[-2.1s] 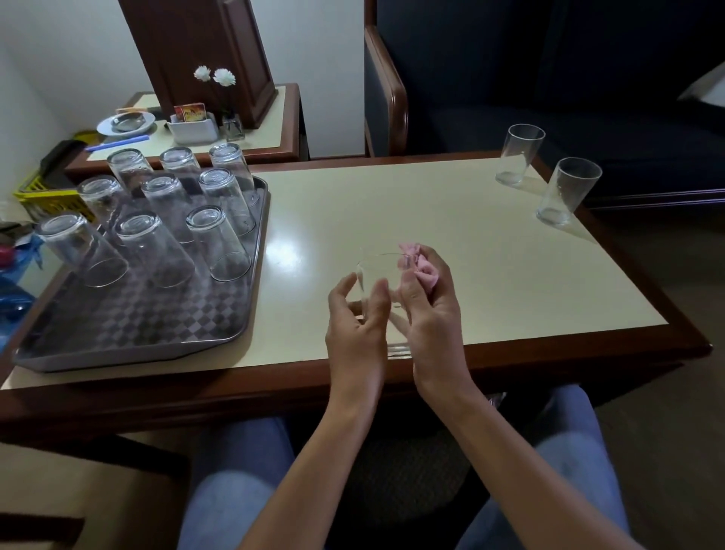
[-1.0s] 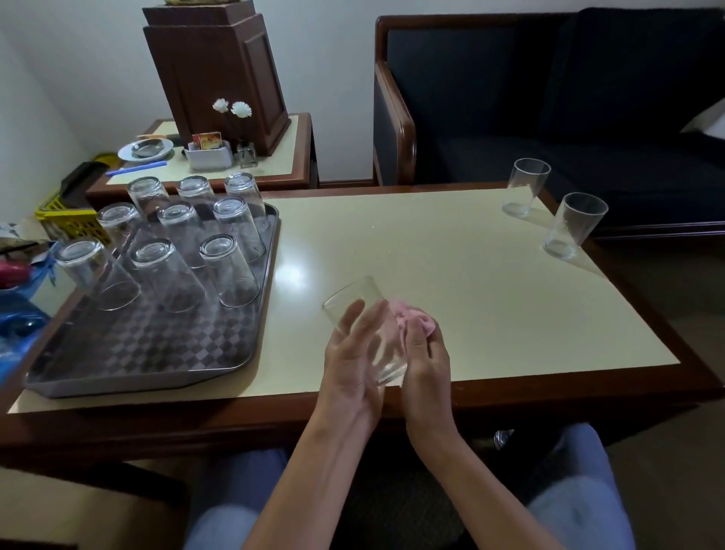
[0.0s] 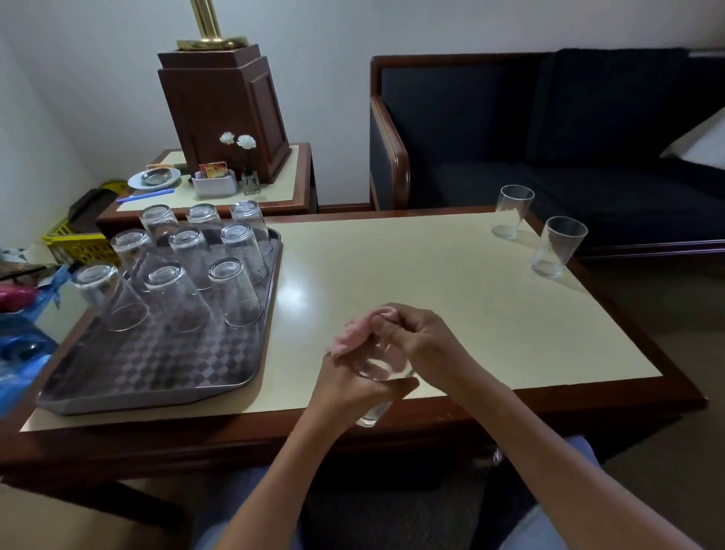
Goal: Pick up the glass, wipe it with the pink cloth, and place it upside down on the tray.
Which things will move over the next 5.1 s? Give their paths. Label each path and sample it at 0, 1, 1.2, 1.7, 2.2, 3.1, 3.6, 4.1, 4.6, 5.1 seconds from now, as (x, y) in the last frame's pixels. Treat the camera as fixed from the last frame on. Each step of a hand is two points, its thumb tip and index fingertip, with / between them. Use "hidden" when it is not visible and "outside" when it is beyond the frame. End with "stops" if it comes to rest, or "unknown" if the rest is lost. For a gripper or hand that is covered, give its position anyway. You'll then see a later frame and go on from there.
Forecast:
clear drinking glass: (376, 376) (355, 369) (343, 357) (310, 368) (147, 355) (68, 353) stops
clear drinking glass: (557, 247) (557, 247) (557, 247) (557, 247) (557, 247) (557, 247) (557, 247) (557, 247) (568, 239) (514, 259)
pink cloth: (362, 330) (388, 327) (372, 333) (341, 348) (300, 323) (294, 319) (391, 335) (562, 307) (569, 303) (562, 311)
left hand: (416, 383)/(402, 323) (386, 352)/(351, 331) (360, 331)/(342, 328) (328, 371)/(286, 357) (166, 352)/(127, 341) (100, 345)/(16, 336) (326, 338)/(319, 323) (487, 301)/(483, 282) (581, 257)/(541, 235) (508, 271)/(477, 255)
right hand: (374, 318)/(355, 326) (397, 321)/(378, 320) (370, 346)/(361, 321) (337, 351)/(326, 338) (291, 342)/(298, 324) (293, 348)/(293, 324) (397, 339)/(384, 333) (543, 327)/(549, 304) (548, 323)/(564, 295) (551, 326)/(548, 314)

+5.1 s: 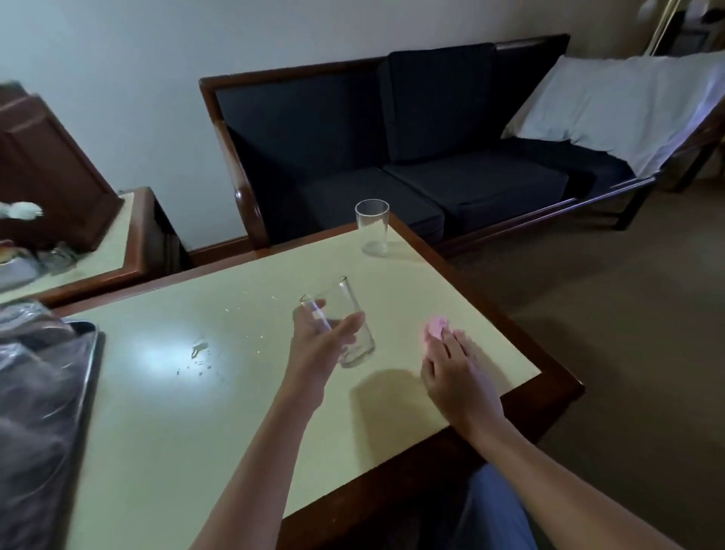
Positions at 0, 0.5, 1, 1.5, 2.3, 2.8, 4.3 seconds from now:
clear drinking glass: (340, 323) hidden hidden hidden hidden outside outside
pink cloth: (437, 331) (198, 487) (73, 538) outside (152, 524) (183, 511) (161, 471)
left hand: (364, 314)/(330, 300) (175, 516)/(239, 474) outside/(154, 506) outside/(113, 502) (176, 531)/(136, 484) (192, 511)/(188, 468) outside/(176, 492)
right hand: (429, 355)/(427, 336) (197, 543)/(185, 463) outside/(70, 489) outside/(138, 498) (177, 516)/(119, 498) (198, 514)/(178, 458) (183, 492)/(148, 480)

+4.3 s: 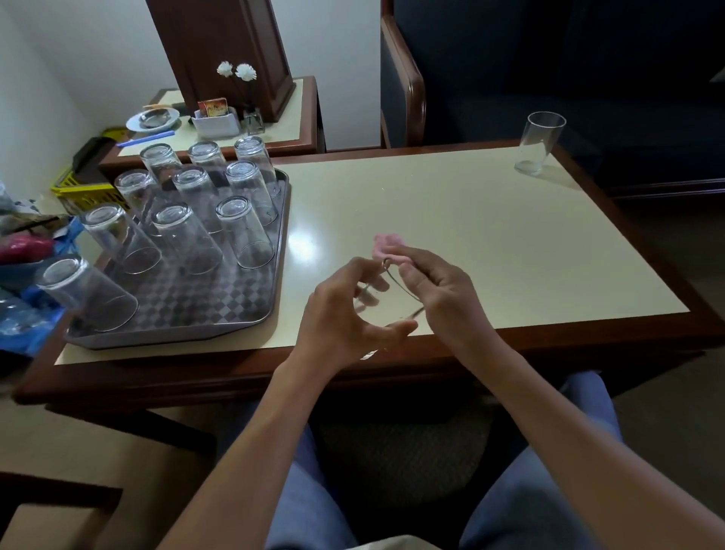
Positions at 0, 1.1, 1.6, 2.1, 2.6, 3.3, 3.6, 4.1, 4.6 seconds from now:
clear drinking glass: (383, 308) (168, 287) (169, 290) (163, 289) stops
clear drinking glass: (539, 143) (539, 143) (539, 143) (539, 143) (539, 143) (539, 143) (535, 143) (501, 161) (421, 249)
pink cloth: (390, 248) (332, 268) (329, 268) (330, 268) (364, 269) (560, 221) (560, 223) (567, 218) (521, 244)
left hand: (419, 325)/(389, 270) (211, 287)/(163, 253) (185, 318)/(174, 278) (179, 292)/(159, 249) (306, 278)/(288, 250) (491, 202)/(478, 177) (547, 162)/(511, 131) (532, 160)/(500, 147) (446, 238)/(410, 225)
right hand: (402, 265)/(379, 252) (329, 299)/(329, 269) (326, 301)/(328, 276) (327, 301)/(328, 274) (369, 278)/(357, 265) (541, 239)/(548, 223) (545, 240)/(550, 223) (547, 244)/(556, 222) (528, 224)/(526, 207)

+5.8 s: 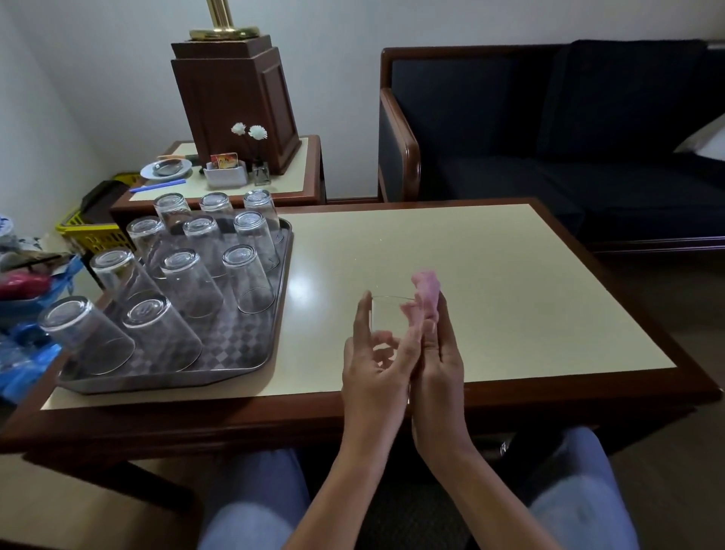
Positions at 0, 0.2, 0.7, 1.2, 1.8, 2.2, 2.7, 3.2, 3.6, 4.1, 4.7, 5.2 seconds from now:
clear drinking glass: (393, 344) (384, 335) (396, 347) (403, 341) (392, 335) (392, 351) (383, 330) (379, 338) (385, 380) (362, 366) (247, 333) (227, 323)
pink cloth: (425, 298) (408, 297) (415, 302) (418, 302) (412, 301) (411, 311) (408, 367) (430, 373) (382, 317) (394, 313) (357, 317) (354, 318)
left hand: (417, 327)/(371, 285) (402, 312)/(369, 284) (414, 326)/(375, 301) (426, 311)/(396, 295) (416, 315)/(389, 300) (424, 331)/(392, 319) (415, 308)/(373, 300) (407, 325)/(383, 309) (414, 373)/(406, 347) (380, 337)/(368, 342) (264, 304)/(235, 308) (231, 342)/(236, 306)
right hand: (421, 319)/(429, 276) (400, 335)/(415, 285) (418, 327)/(419, 286) (434, 306)/(404, 285) (415, 321)/(418, 282) (426, 318)/(404, 304) (428, 339)/(413, 358) (437, 342)/(415, 357) (406, 312)/(380, 321) (408, 310)/(382, 314) (354, 342)/(363, 319) (353, 344)/(361, 317)

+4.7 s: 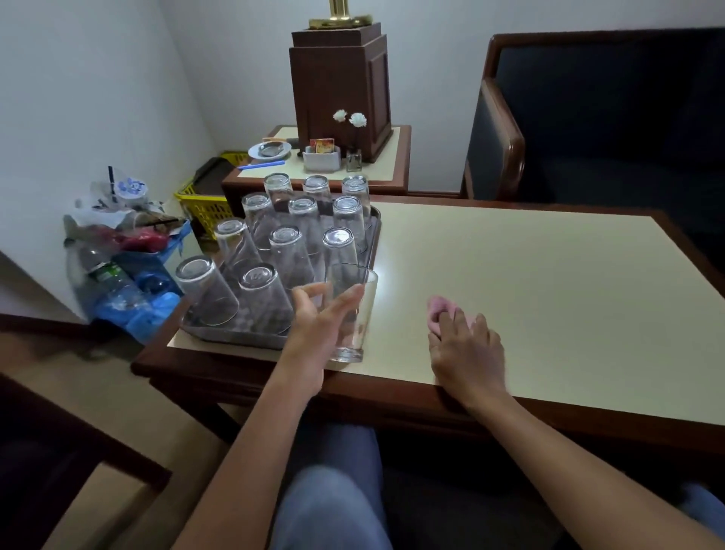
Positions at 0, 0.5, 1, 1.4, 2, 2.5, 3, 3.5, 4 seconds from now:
clear drinking glass: (346, 312) (323, 299) (336, 307) (333, 306) (332, 299) stops
pink cloth: (441, 313) (437, 314) (439, 315) (436, 314) (438, 315) (429, 314) (412, 307) (412, 307) (455, 328)
left hand: (367, 287)/(335, 286) (325, 317)/(331, 284) (330, 332)/(342, 299) (346, 307)/(361, 267) (341, 298)/(331, 256) (269, 301)/(273, 256) (242, 269)/(233, 250) (204, 287)/(196, 262) (419, 329)/(417, 295)
right hand: (435, 338)/(445, 316) (434, 340)/(443, 314) (436, 341)/(444, 316) (436, 341)/(444, 317) (435, 339)/(443, 314) (435, 350)/(440, 327) (407, 339)/(418, 320) (412, 335)/(421, 316) (469, 332)/(451, 318)

